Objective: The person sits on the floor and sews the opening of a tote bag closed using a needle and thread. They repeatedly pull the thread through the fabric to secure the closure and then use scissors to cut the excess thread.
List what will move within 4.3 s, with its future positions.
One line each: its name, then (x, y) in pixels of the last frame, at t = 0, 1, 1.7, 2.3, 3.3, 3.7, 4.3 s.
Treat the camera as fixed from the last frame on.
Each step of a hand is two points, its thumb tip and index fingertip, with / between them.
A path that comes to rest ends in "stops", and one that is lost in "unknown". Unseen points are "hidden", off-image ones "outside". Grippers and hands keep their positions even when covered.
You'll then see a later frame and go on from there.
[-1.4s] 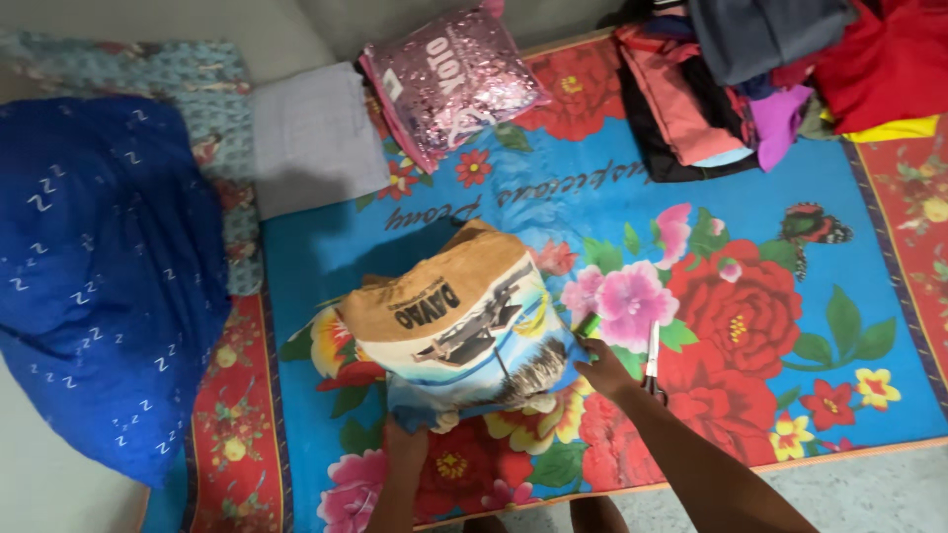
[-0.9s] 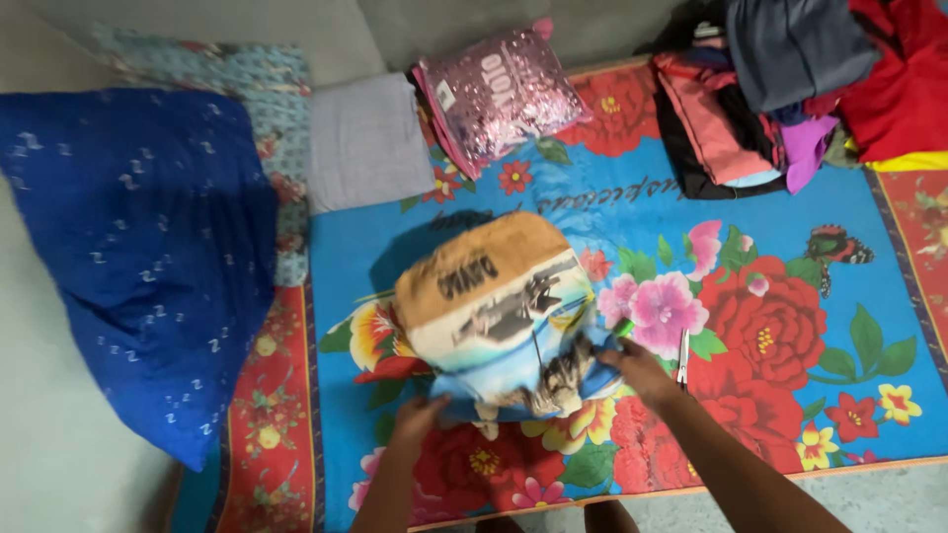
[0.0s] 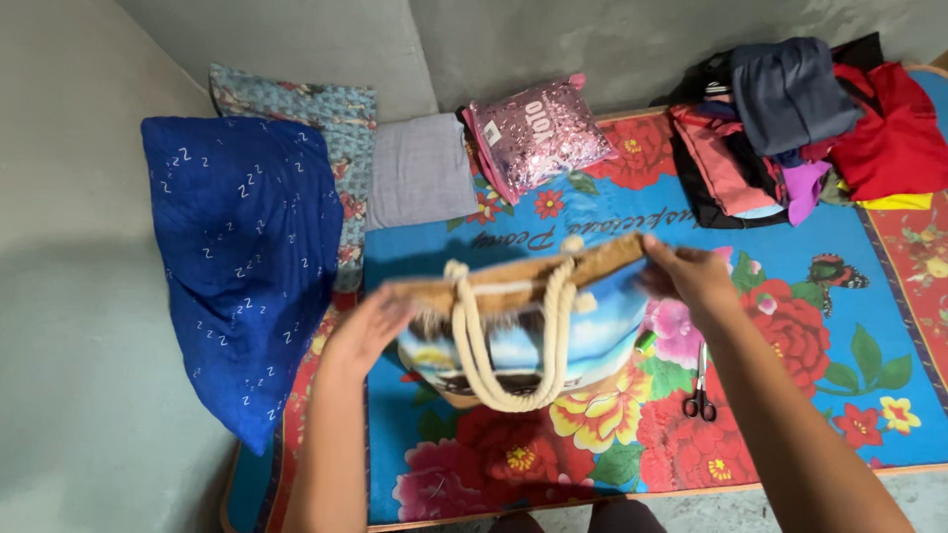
beach-print tote bag with rope handles: (518, 326) (514, 300) (517, 299) (519, 305) (519, 308) (518, 338) (523, 359)
left hand: (384, 290)/(397, 290) (510, 379)/(502, 342) (500, 344)/(491, 315) (479, 346)/(456, 318) (461, 373)/(434, 359) (454, 394)/(436, 376) (465, 408)/(451, 416)
right hand: (652, 244)/(654, 259) (544, 370)/(547, 332) (560, 345)/(561, 313) (563, 340)/(563, 304) (600, 360)/(617, 333) (601, 387)/(622, 364) (613, 419)/(629, 396)

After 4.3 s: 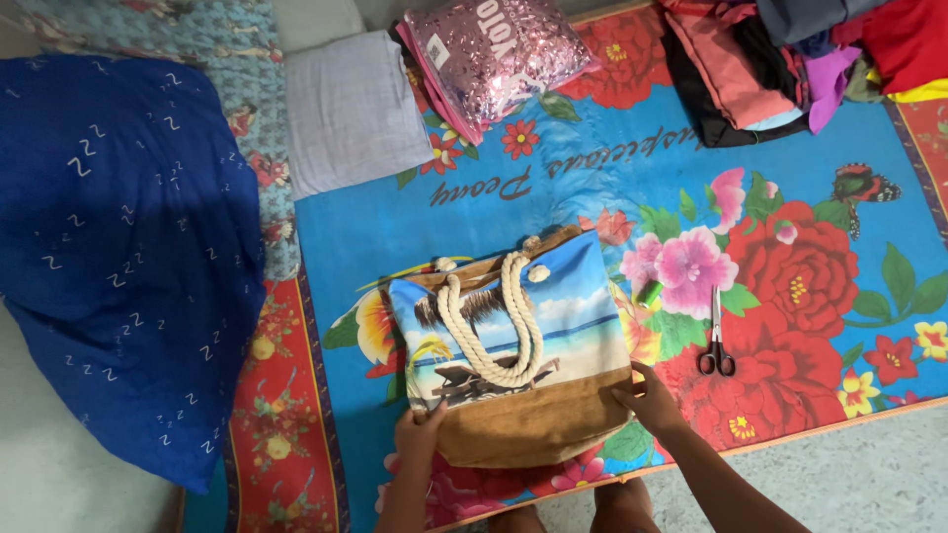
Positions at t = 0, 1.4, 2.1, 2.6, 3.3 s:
beach-print tote bag with rope handles: (511, 349) (531, 347) stops
black-handled scissors: (715, 338) (723, 345) (705, 352) (608, 346) (573, 338)
green thread spool: (649, 293) (669, 295) (645, 310) (569, 339) (561, 330)
left hand: (444, 403)/(428, 409) (656, 314)/(648, 296) (642, 323)/(633, 309) (572, 348)/(567, 340) (512, 360)/(510, 349)
right hand: (615, 392)/(629, 362) (694, 365)/(723, 359) (687, 358)/(699, 350) (603, 361)/(610, 348) (594, 360)/(591, 346)

